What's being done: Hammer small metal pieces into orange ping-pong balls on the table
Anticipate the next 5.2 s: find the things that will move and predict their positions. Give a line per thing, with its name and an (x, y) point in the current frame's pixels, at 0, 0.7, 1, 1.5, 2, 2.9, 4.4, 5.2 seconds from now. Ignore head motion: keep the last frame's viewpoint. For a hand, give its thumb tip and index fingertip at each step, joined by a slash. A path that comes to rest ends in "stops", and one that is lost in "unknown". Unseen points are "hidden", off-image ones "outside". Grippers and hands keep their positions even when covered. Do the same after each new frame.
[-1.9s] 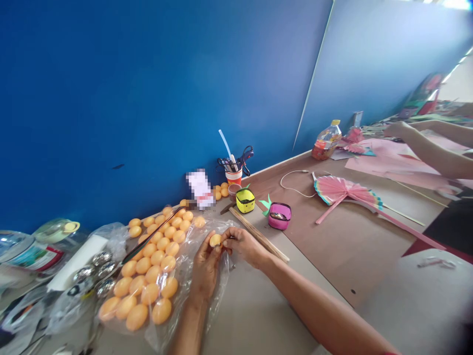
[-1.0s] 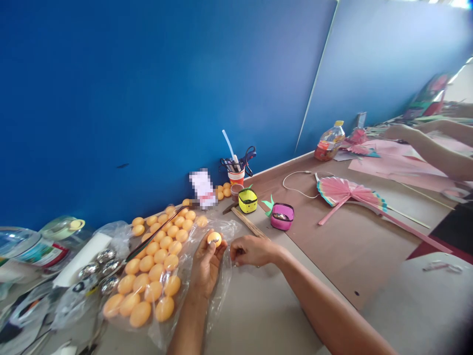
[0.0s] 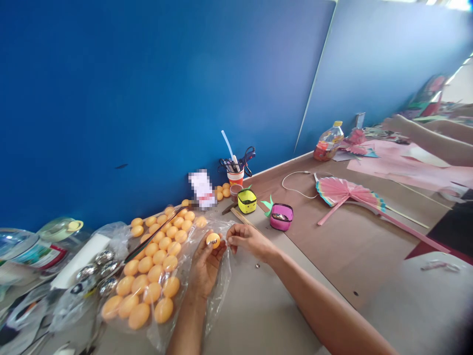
small metal piece: hidden hidden hidden hidden hidden hidden (236, 251) (232, 243)
left hand: (213, 242)/(212, 232) (216, 245)/(213, 233) (218, 243)/(214, 233) (219, 243)/(217, 235) (220, 243)/(218, 236) (222, 244)/(218, 237) (216, 242)/(214, 236) (215, 241)/(214, 236)
right hand: (226, 241)/(229, 241) (224, 242)/(228, 240) (224, 241)/(228, 239) (223, 241)/(226, 241) (223, 243)/(226, 243) (224, 244)/(228, 242) (240, 256)/(235, 254) (236, 242)/(232, 242)

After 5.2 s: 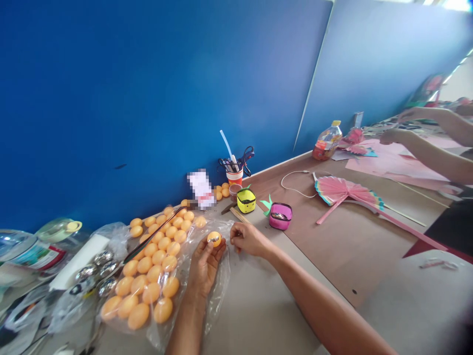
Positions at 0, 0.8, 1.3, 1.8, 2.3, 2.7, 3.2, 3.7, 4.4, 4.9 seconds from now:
small metal piece: (231, 243) (223, 237) (223, 239) (221, 241) (221, 242) (221, 242) (221, 242) (220, 242) (221, 240) hidden
right hand: (235, 242)/(231, 242) (225, 237)/(226, 237) (223, 240)/(225, 239) (220, 242)/(222, 241) (221, 242)/(223, 243) (222, 243)/(223, 244) (223, 243)/(222, 243) (222, 243)/(224, 243) (221, 237)/(226, 238) (226, 232)/(225, 229)

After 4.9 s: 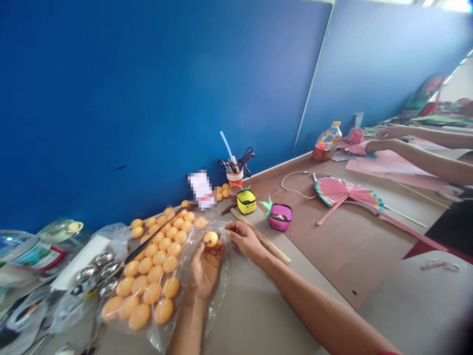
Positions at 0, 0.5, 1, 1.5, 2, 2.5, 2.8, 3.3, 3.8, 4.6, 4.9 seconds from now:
orange ping-pong ball: (211, 239) (202, 242) (199, 243) (197, 243) (194, 241) (190, 241) (189, 245) (191, 249) (188, 244) (185, 245) (185, 246)
wooden-handled hammer: (257, 233) (257, 233) (257, 237) (251, 238) (245, 253) (244, 252) (242, 255) (240, 257) (238, 254) (229, 253) (227, 256)
left hand: (206, 239)/(209, 237) (199, 239)/(204, 236) (195, 240)/(201, 241) (193, 242)/(196, 234) (192, 242)/(192, 240) (188, 242)/(189, 240) (182, 247)/(191, 243) (183, 252)/(195, 248) (179, 242)/(191, 242) (182, 241)/(187, 244) (183, 241)/(187, 245)
right hand: (227, 233)/(226, 230) (241, 228)/(238, 220) (251, 227)/(244, 224) (238, 221)/(234, 224) (227, 238)/(225, 234) (226, 238)/(225, 236) (225, 241)/(224, 238) (223, 246)/(221, 241) (222, 248)/(221, 243) (223, 252)/(218, 252) (223, 255)/(218, 257)

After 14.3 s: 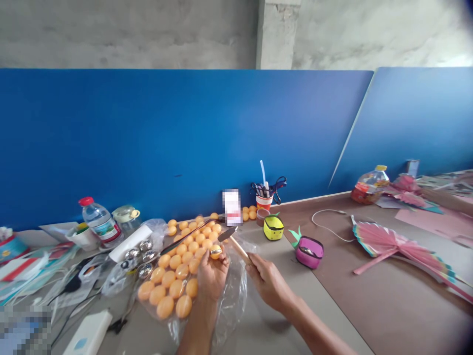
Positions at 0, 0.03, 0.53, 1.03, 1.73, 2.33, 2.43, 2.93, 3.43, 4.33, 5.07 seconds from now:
wooden-handled hammer: (255, 265) (255, 265) (252, 269) stops

